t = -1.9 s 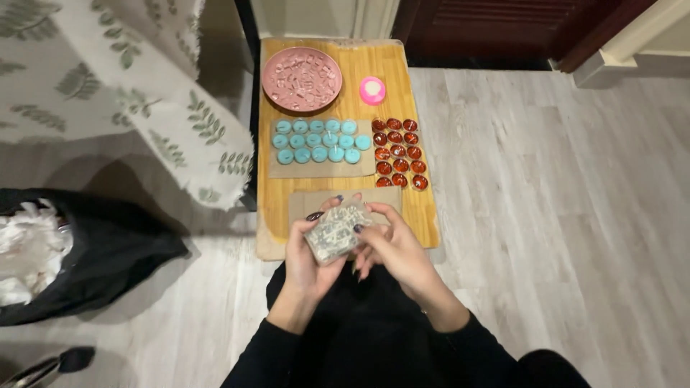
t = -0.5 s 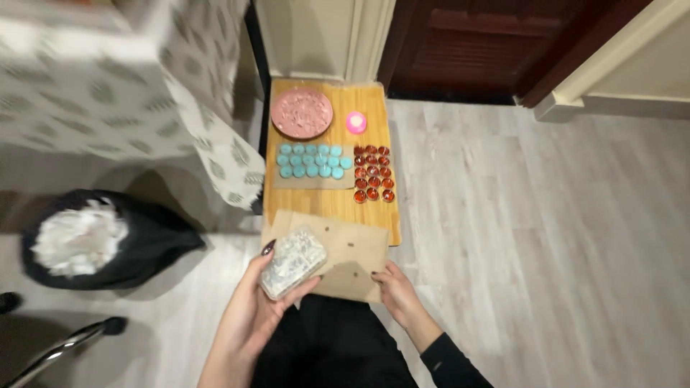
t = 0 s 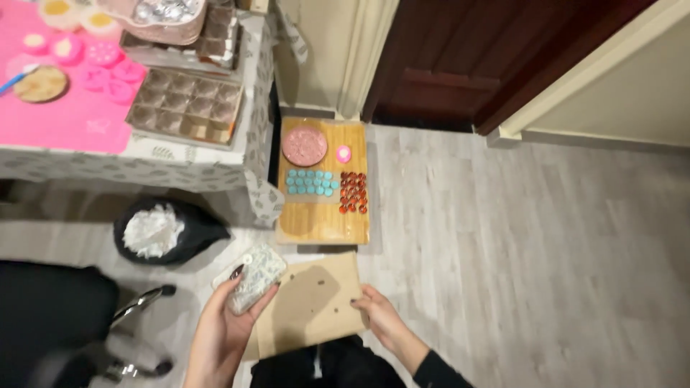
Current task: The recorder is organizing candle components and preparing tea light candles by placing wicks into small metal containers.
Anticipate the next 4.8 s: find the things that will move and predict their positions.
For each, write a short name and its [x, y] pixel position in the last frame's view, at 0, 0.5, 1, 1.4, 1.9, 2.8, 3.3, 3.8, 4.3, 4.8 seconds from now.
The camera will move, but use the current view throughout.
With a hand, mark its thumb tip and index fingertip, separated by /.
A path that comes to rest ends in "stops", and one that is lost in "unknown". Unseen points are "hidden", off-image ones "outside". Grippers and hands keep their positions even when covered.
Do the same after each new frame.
clear plastic box of wick tabs: [251, 278] outside outside outside outside [64, 72] [38, 26] stops
brown cardboard sheet: [307, 305] [159, 192] [171, 140] [33, 113] [145, 109] [221, 77] stops
pink plastic basket: [160, 11] [160, 11] [160, 11] [160, 11] [160, 11] [160, 11] outside outside outside outside
aluminium tea light cup: hidden hidden hidden hidden hidden outside outside outside outside [37, 5]
left hand: [235, 276]/[250, 262] outside outside outside outside [91, 102]/[67, 91] outside outside outside [17, 13]/outside
right hand: [354, 296]/[348, 282] [254, 205]/[254, 192] [266, 151]/[272, 143] [141, 138]/[148, 132] [236, 139]/[244, 127] outside outside outside outside [61, 6]/[72, 20]

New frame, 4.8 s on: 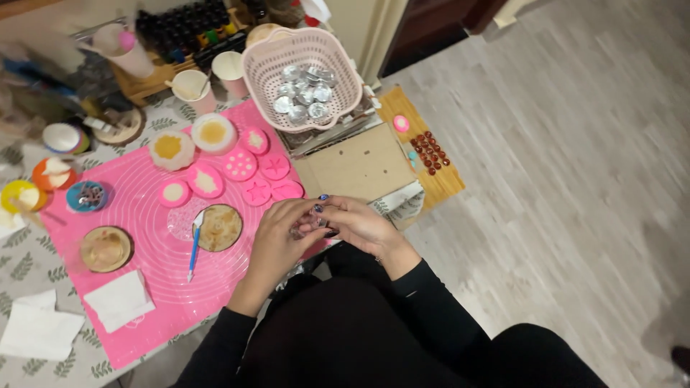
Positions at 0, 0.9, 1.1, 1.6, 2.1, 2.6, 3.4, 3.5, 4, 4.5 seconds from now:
aluminium tea light cup: [314, 219] [324, 168] [318, 160] stops
aluminium tea light cup: hidden hidden hidden [300, 105] [330, 166] [328, 164] [325, 171] stops
aluminium tea light cup: hidden hidden hidden hidden hidden hidden [297, 135] [303, 142] [321, 151] [326, 158]
left hand: [326, 233]/[318, 201] [297, 204]/[261, 190] [289, 193]/[258, 179] [278, 145]/[255, 130] [259, 165]/[245, 154] [256, 168]/[239, 158] [287, 158]/[286, 140] [301, 162]/[307, 147] [314, 168]/[314, 148] [309, 170]/[311, 153]
right hand: [322, 209]/[307, 209] [318, 176]/[329, 160] [320, 175]/[333, 146] [307, 114]/[301, 113] [339, 178]/[336, 173] [335, 170]/[335, 165] [314, 146]/[307, 140] [320, 162]/[314, 153] [332, 170]/[330, 159] [338, 173]/[338, 164]

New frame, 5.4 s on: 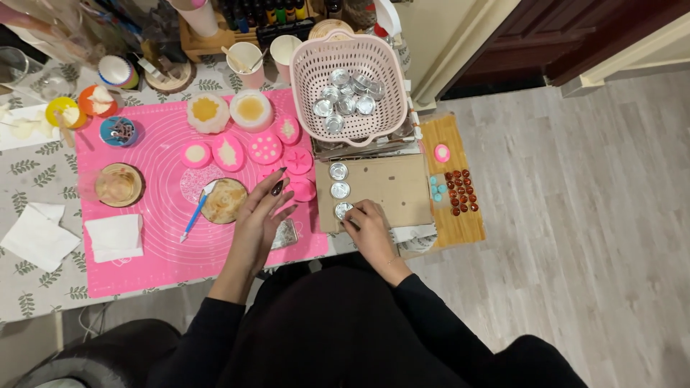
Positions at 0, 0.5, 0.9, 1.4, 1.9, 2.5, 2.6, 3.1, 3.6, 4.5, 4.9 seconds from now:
aluminium tea light cup: hidden hidden [356, 88] [357, 87] [362, 177] [347, 168] stops
aluminium tea light cup: hidden hidden hidden hidden [355, 108] [355, 108] [352, 111] [347, 105] [354, 185] stops
aluminium tea light cup: hidden hidden hidden hidden hidden hidden hidden hidden [359, 104] [365, 113] [359, 210]
left hand: [275, 195]/[280, 173] [242, 186]/[261, 173] [238, 177]/[252, 161] [315, 198]/[317, 195] [282, 191]/[280, 181] [279, 194]/[266, 176] [275, 183]/[260, 167] [274, 174]/[262, 158] [323, 209]/[312, 188] [330, 217]/[315, 195] [333, 216]/[320, 198]
right hand: [346, 223]/[348, 218] [356, 171]/[358, 161] [361, 106]/[364, 100] [363, 104]/[363, 101] [363, 185]/[365, 183] [354, 140]/[352, 130] [349, 117]/[350, 114] [353, 115]/[354, 109] [356, 199]/[358, 195] [369, 121]/[371, 124] [362, 222]/[361, 217]

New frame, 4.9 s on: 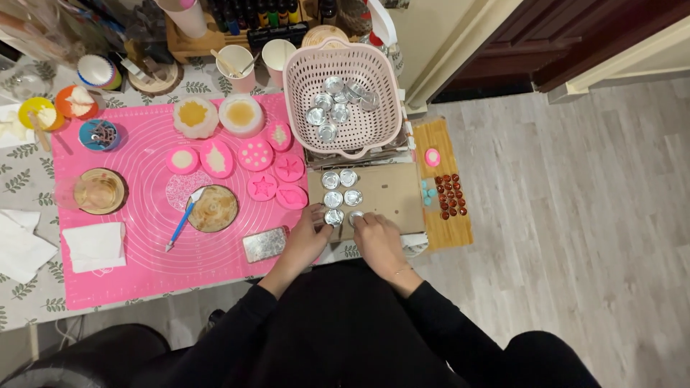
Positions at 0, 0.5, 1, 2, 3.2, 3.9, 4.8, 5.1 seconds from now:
aluminium tea light cup: hidden [366, 98] [366, 98] [395, 139] [364, 172] stops
aluminium tea light cup: hidden hidden hidden [348, 87] [339, 89] [350, 86] [370, 191] [369, 193]
left hand: [329, 224]/[316, 204] [330, 224]/[314, 204] [324, 217]/[309, 196] [287, 183]/[267, 159] [262, 188]/[239, 165] [273, 174]/[252, 151] [312, 188]/[306, 169] [300, 194]/[289, 177]
right hand: [359, 230]/[357, 225] [363, 215]/[368, 193] [373, 191]/[380, 171] [404, 143]/[397, 135] [337, 97]/[341, 82] [354, 81]/[354, 80] [384, 185]/[386, 183] [377, 192]/[383, 187]

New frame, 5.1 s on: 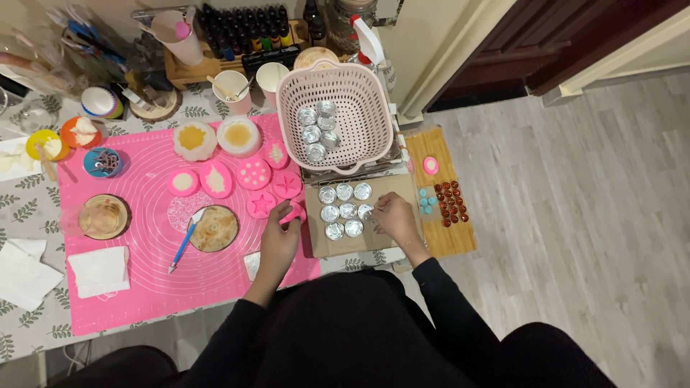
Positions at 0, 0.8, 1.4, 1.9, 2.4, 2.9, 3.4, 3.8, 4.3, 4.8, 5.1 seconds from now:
aluminium tea light cup: [330, 139] [330, 138] [359, 192] [366, 201] [383, 210] [378, 221] [374, 225] stops
aluminium tea light cup: hidden hidden [343, 136] [343, 136] [343, 136] [343, 136] [331, 136] [365, 149] [398, 195] [377, 184] [378, 184]
left hand: [296, 219]/[285, 202] [286, 213]/[273, 195] [354, 209]/[353, 171] [361, 218]/[364, 189] [352, 228]/[328, 181] [313, 195]/[300, 167] [311, 173]/[297, 142] [296, 177]/[284, 151] [311, 197]/[295, 172] [299, 197]/[284, 171] [292, 186]/[276, 160]
right hand: [374, 211]/[379, 206] [328, 147]/[333, 146] [357, 210]/[358, 200] [371, 219]/[372, 212] [382, 220]/[384, 217] [375, 228]/[391, 205] [341, 135]/[344, 133] [377, 143]/[378, 142] [406, 194]/[408, 196] [390, 188]/[394, 191] [354, 129]/[357, 124]

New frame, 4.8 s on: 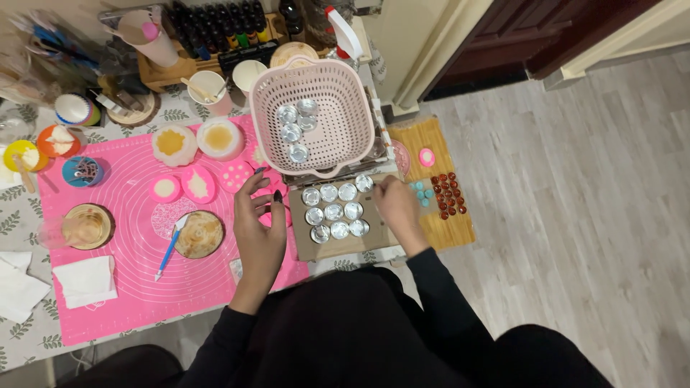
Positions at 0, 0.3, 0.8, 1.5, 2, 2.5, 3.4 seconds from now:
aluminium tea light cup: [307, 122] [307, 122] [295, 115] [359, 200] [374, 206] [375, 204] [347, 188]
left hand: [278, 201]/[261, 175] [270, 191]/[252, 164] [269, 187]/[251, 157] [366, 224]/[361, 179] [365, 235]/[361, 191] [331, 210]/[309, 171] [326, 186]/[351, 187]
right hand: [378, 186]/[382, 189] [335, 128]/[338, 123] [294, 126]/[302, 99] [378, 195]/[354, 191] [382, 207]/[373, 203] [379, 178]/[382, 177] [352, 188]/[351, 176]

